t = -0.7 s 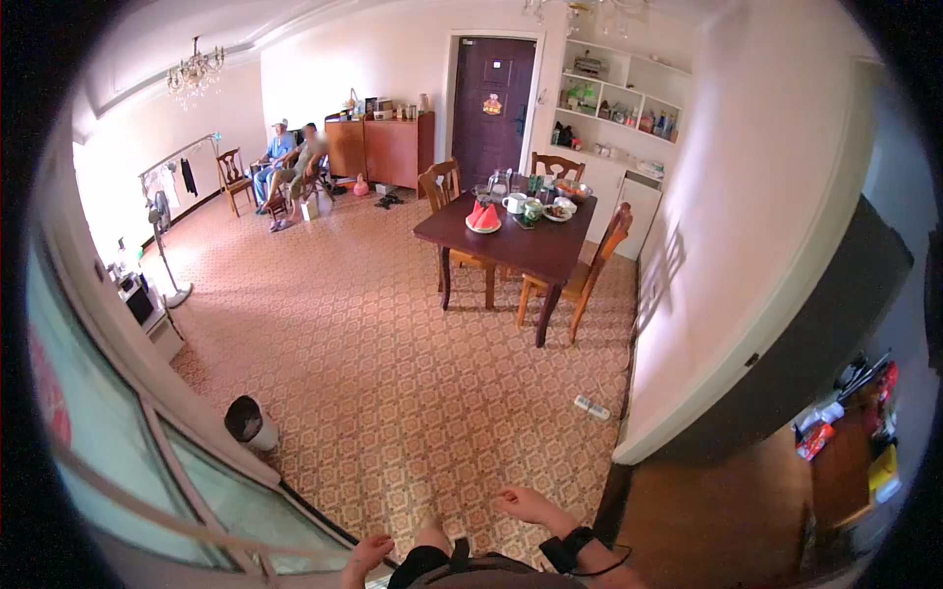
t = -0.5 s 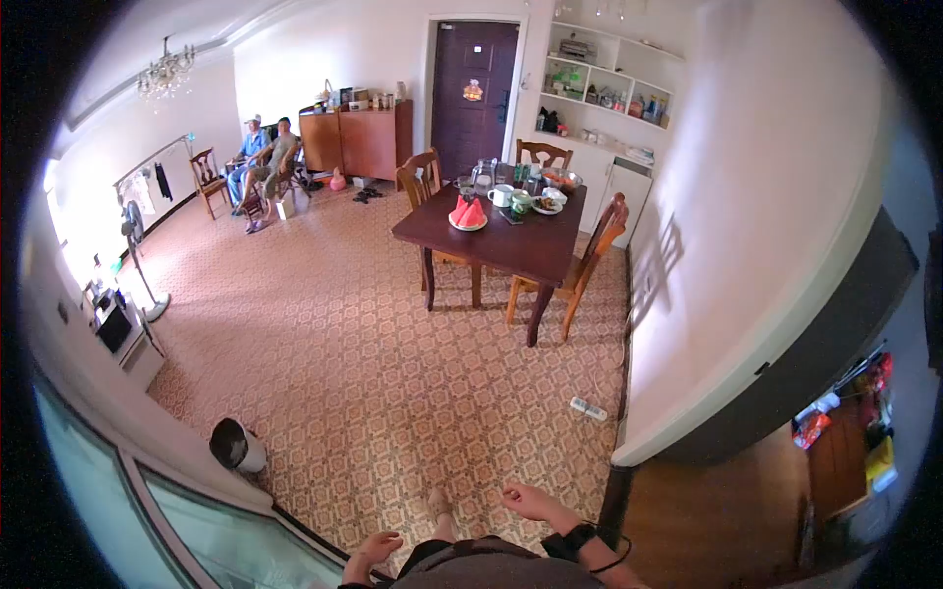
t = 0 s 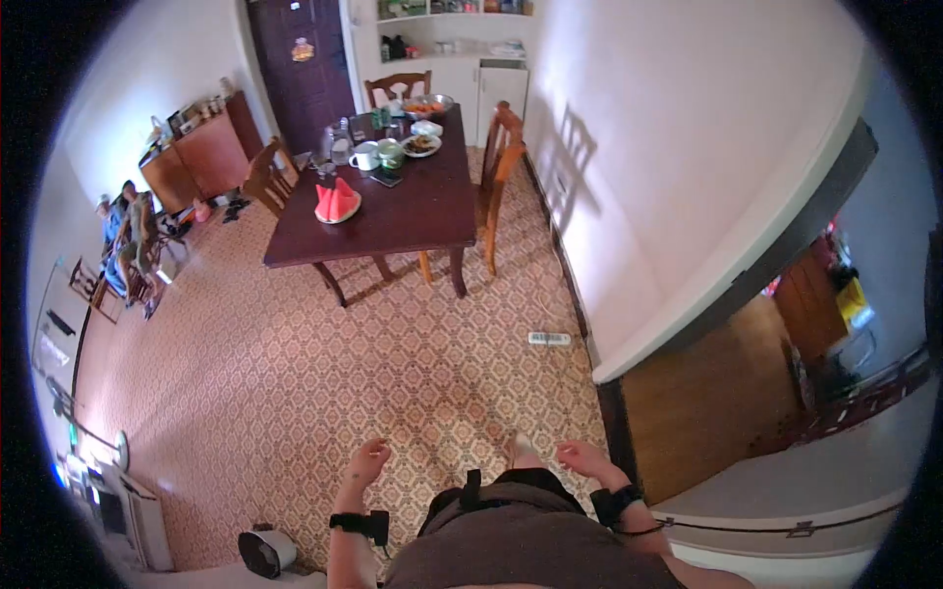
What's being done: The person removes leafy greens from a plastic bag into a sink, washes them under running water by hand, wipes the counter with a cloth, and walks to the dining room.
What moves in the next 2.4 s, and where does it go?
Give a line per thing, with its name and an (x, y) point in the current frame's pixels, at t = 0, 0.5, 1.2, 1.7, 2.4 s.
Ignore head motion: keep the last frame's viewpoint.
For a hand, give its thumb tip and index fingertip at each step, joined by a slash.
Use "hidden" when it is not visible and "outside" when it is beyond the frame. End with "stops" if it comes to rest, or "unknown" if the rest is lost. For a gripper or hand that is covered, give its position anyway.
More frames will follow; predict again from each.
left hand: (391, 454)/(384, 445) (457, 346)/(446, 349) (449, 252)/(442, 263) (450, 229)/(450, 245) (471, 210)/(462, 232)
right hand: (557, 453)/(559, 449) (584, 325)/(586, 327) (541, 168)/(540, 174) (509, 129)/(516, 135) (526, 119)/(530, 117)

